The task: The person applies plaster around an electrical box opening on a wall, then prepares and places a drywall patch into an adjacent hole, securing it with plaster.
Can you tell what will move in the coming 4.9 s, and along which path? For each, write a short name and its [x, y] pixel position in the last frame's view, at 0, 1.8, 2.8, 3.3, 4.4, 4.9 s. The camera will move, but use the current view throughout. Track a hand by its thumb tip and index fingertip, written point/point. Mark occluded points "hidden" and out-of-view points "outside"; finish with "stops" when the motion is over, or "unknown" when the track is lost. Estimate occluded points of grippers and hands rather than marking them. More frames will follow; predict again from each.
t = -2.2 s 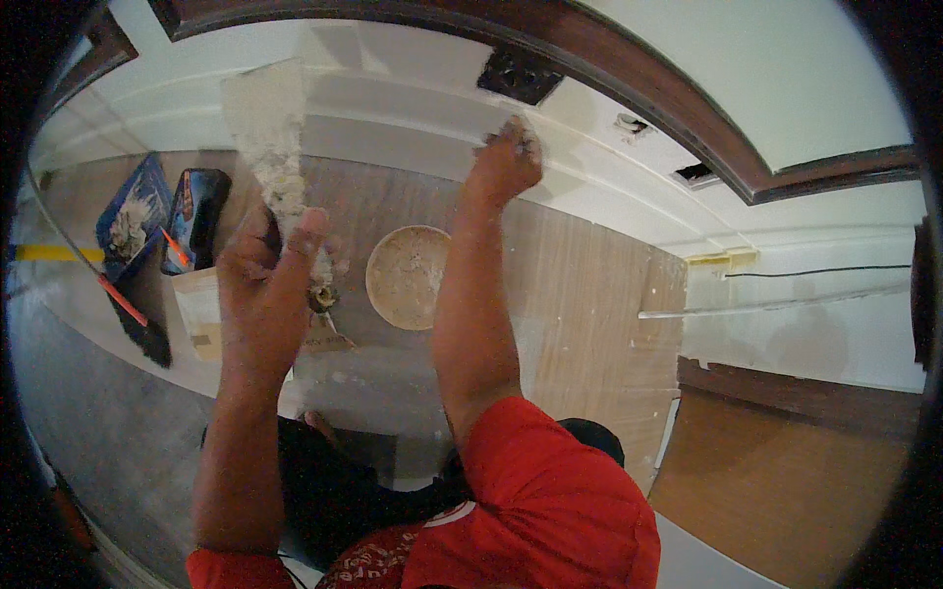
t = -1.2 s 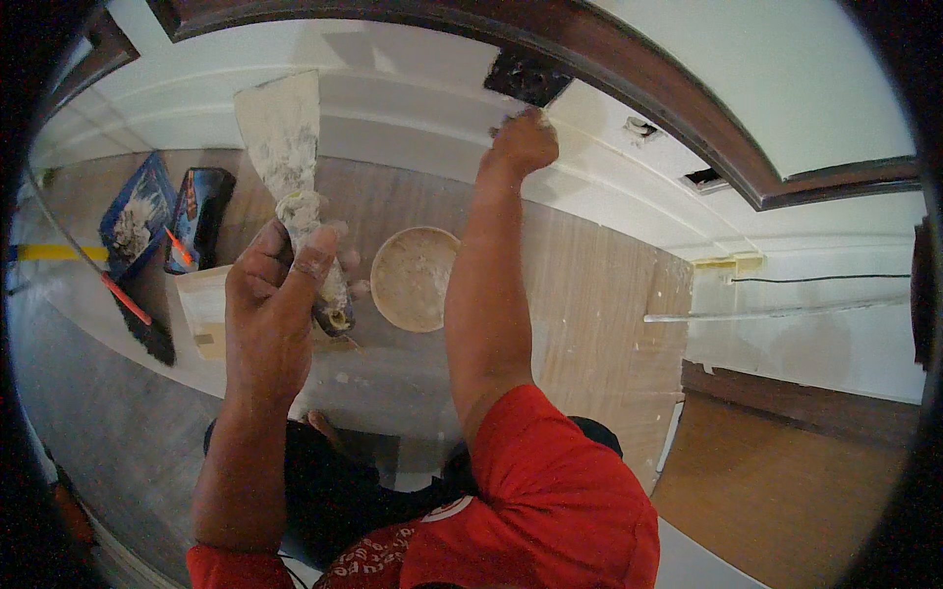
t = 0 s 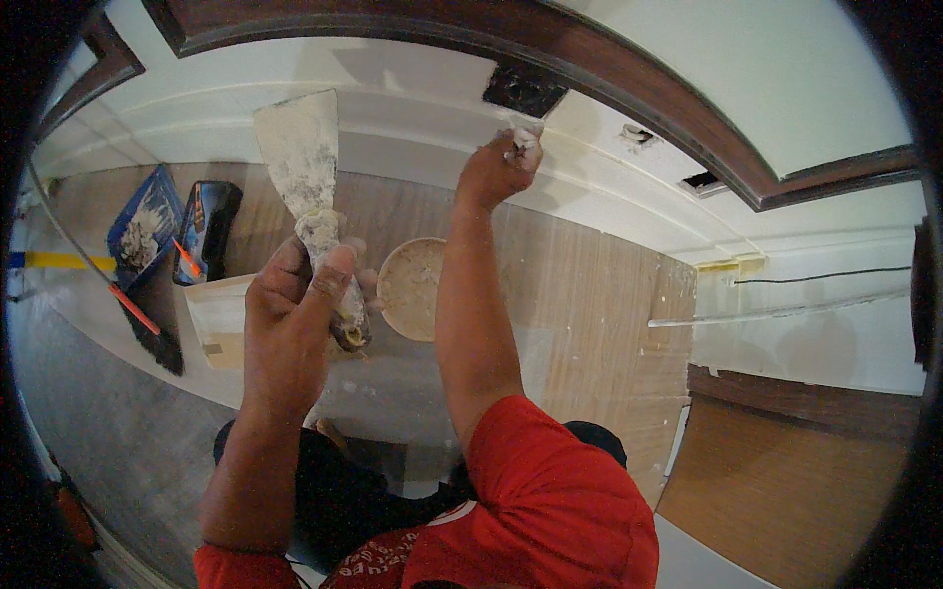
plaster-covered putty knife: [311, 203] [324, 209] [327, 215] [333, 217] [324, 218] [323, 219]
left hand: [339, 249]/[347, 237] [355, 256]/[363, 251] [358, 268]/[363, 251] [366, 270]/[371, 256] [355, 272]/[363, 255] [354, 278]/[357, 251]
right hand: [510, 133]/[513, 128] [531, 123]/[549, 127] [514, 129]/[517, 135] [497, 118]/[498, 113] [482, 114]/[487, 110] [484, 111]/[483, 110]

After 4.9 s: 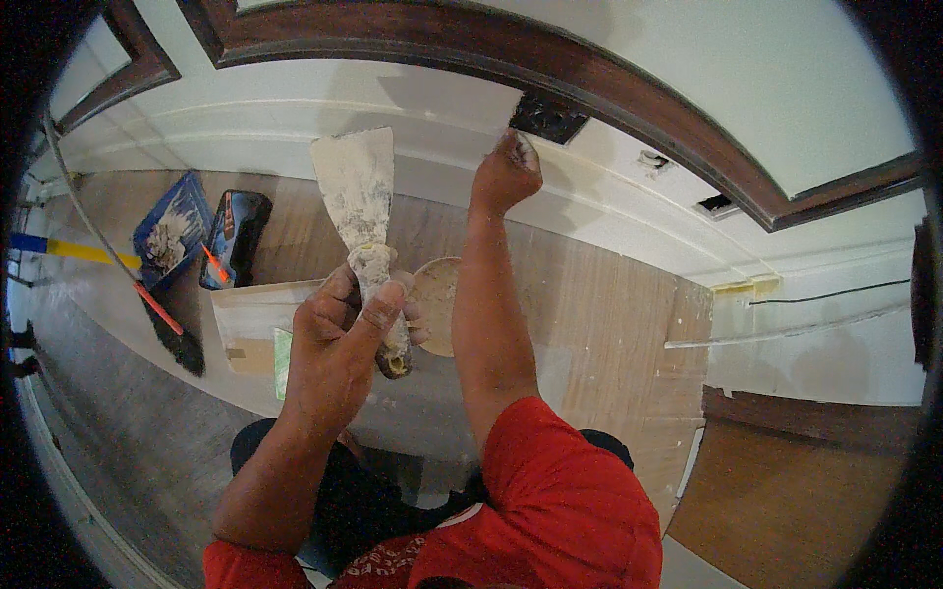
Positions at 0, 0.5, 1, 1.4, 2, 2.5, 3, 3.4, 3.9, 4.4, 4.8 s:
right hand: [513, 135]/[512, 135] [440, 148]/[441, 153] [497, 144]/[503, 152] [511, 134]/[516, 148] [518, 132]/[521, 142] [480, 149]/[489, 155] [509, 140]/[516, 145] [516, 138]/[521, 144] [495, 135]/[501, 140] [522, 161]/[530, 160] [503, 142]/[508, 139]

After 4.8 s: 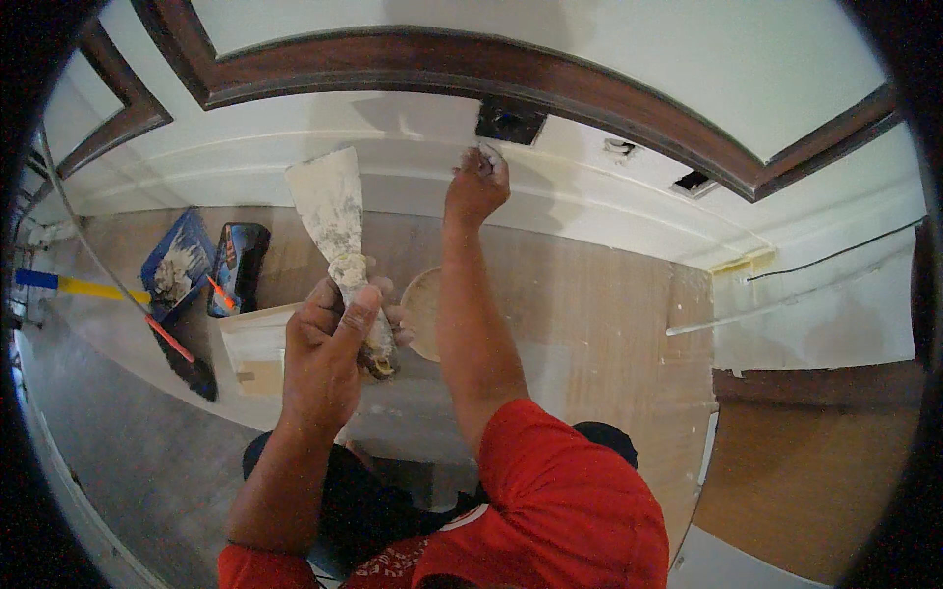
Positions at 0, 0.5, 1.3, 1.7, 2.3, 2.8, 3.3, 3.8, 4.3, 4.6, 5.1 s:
plaster-covered putty knife: [340, 244] [330, 246] [333, 246] [329, 247] [331, 249] [329, 249] [328, 249] [328, 248] [339, 247] [337, 251] [243, 253]
right hand: [472, 152]/[477, 148] [470, 143]/[475, 146] [449, 138]/[455, 149] [449, 137]/[457, 143] [389, 155]/[400, 159] [444, 163]/[450, 167] [452, 155]/[466, 157] [453, 155]/[465, 155] [448, 151]/[461, 147] [375, 166]/[390, 166] [312, 231]/[326, 231]

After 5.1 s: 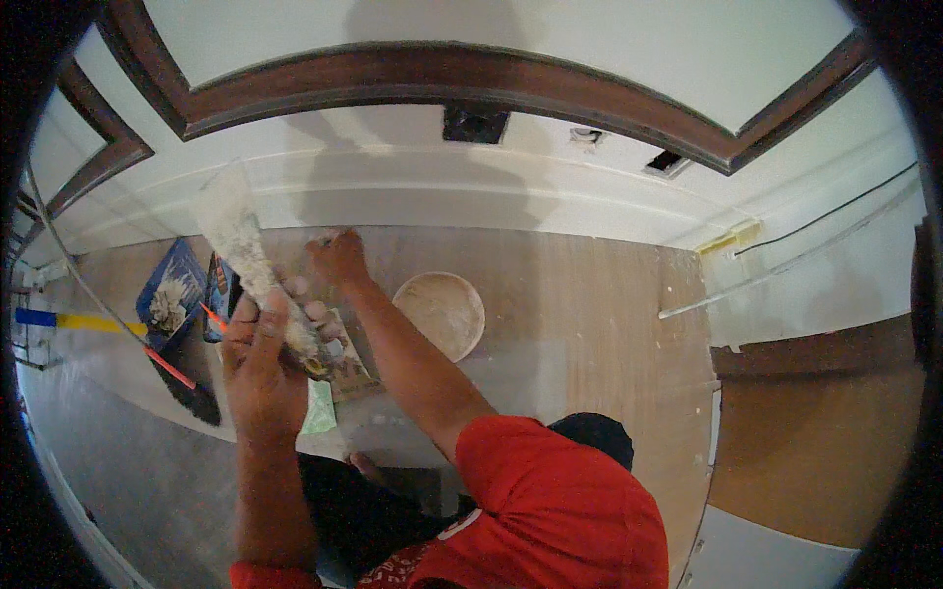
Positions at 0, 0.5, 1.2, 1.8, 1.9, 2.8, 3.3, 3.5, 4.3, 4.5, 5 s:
plaster-covered putty knife: [250, 262] [241, 258] [276, 241] [317, 232] [315, 230] [340, 227] [344, 226] [329, 233] [341, 231] [336, 231] [310, 237]
left hand: [281, 296]/[293, 266] [268, 289]/[280, 260] [287, 269]/[296, 243] [329, 264]/[336, 245] [328, 265]/[336, 245] [351, 261]/[362, 246] [363, 263]/[371, 244] [341, 272]/[350, 247] [354, 267]/[364, 252] [352, 266]/[360, 250] [322, 272]/[332, 253]
right hand: [317, 243]/[331, 242] [314, 242]/[325, 234] [589, 167]/[593, 166] [599, 155]/[599, 158] [601, 154]/[598, 156] [602, 153]/[597, 157] [575, 162]/[575, 162] [582, 169]/[579, 171] [600, 147]/[592, 149] [576, 154]/[565, 160] [453, 191]/[457, 189]

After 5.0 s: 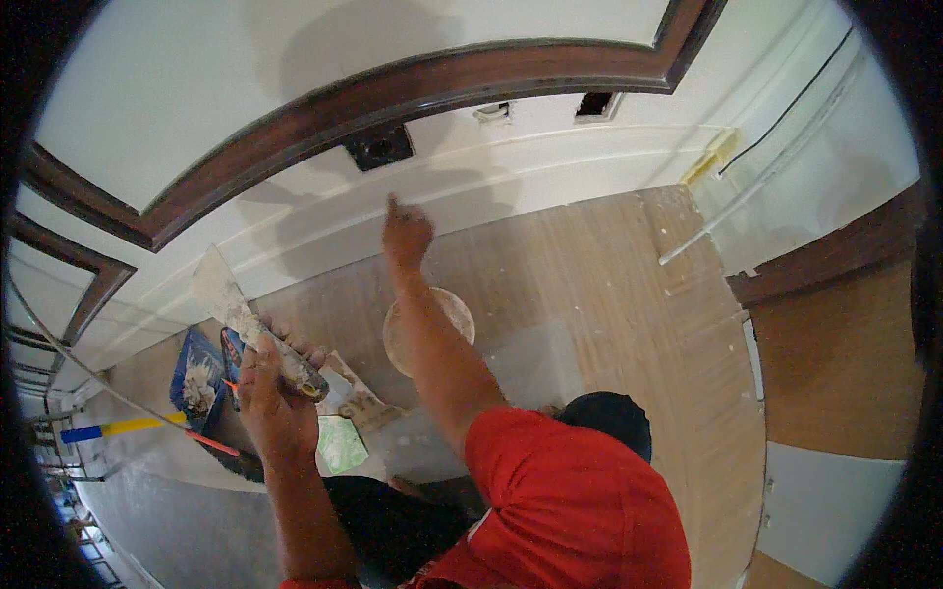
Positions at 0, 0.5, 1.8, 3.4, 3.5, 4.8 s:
plaster-covered putty knife: [245, 318] [267, 302] [185, 357] [234, 341] [242, 340] [373, 329]
large drywall board: [336, 393] [336, 393] [336, 393] [336, 393] [336, 393] [308, 414]
left hand: [261, 344]/[269, 323] [284, 326]/[292, 305] [201, 372]/[209, 346] [245, 359]/[250, 350] [251, 353]/[256, 345] [361, 443]/[321, 442]
right hand: [391, 215]/[396, 211] [517, 125]/[513, 129] [302, 312]/[301, 295] [311, 312]/[318, 306] [315, 308]/[322, 302] [361, 354]/[378, 335]

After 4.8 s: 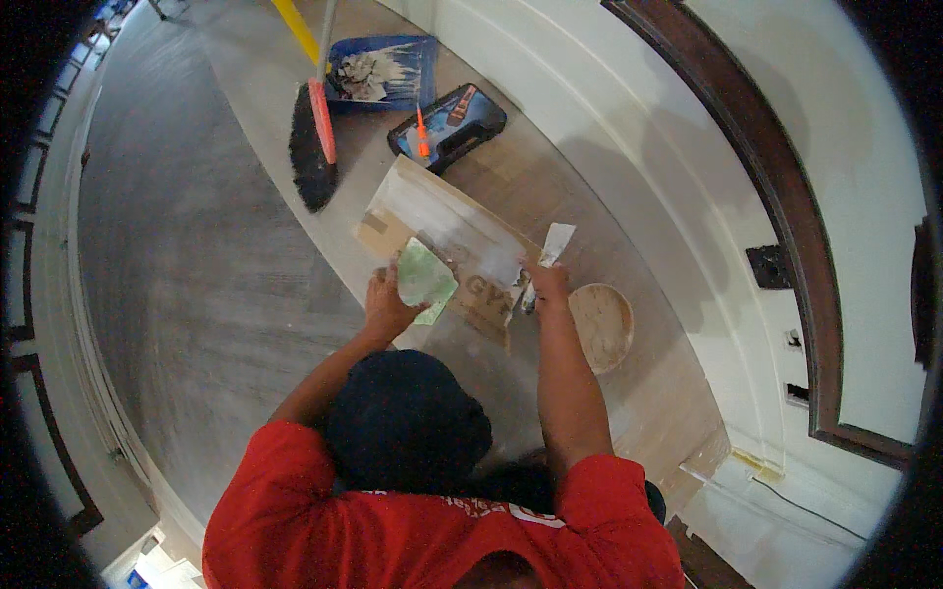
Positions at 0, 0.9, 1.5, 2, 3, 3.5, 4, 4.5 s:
plaster-covered putty knife: [547, 258] [602, 207] [617, 219] [474, 247] [463, 249] [445, 226] stops
large drywall board: [449, 243] [480, 213] [485, 224] stops
small green drywall piece: [424, 280] [359, 278] [344, 275] stops
left hand: [424, 302]/[398, 258] [336, 265]/[320, 266] [408, 264]/[417, 260] [425, 288]/[418, 292] [426, 287]/[400, 239] [434, 294]/[408, 240] [434, 300]/[414, 239] [434, 297]/[416, 231]
right hand: [520, 258]/[538, 261] [574, 223]/[575, 206] [597, 230]/[608, 226] [469, 267]/[474, 260] [464, 266]/[472, 261] [446, 243]/[456, 240] stops

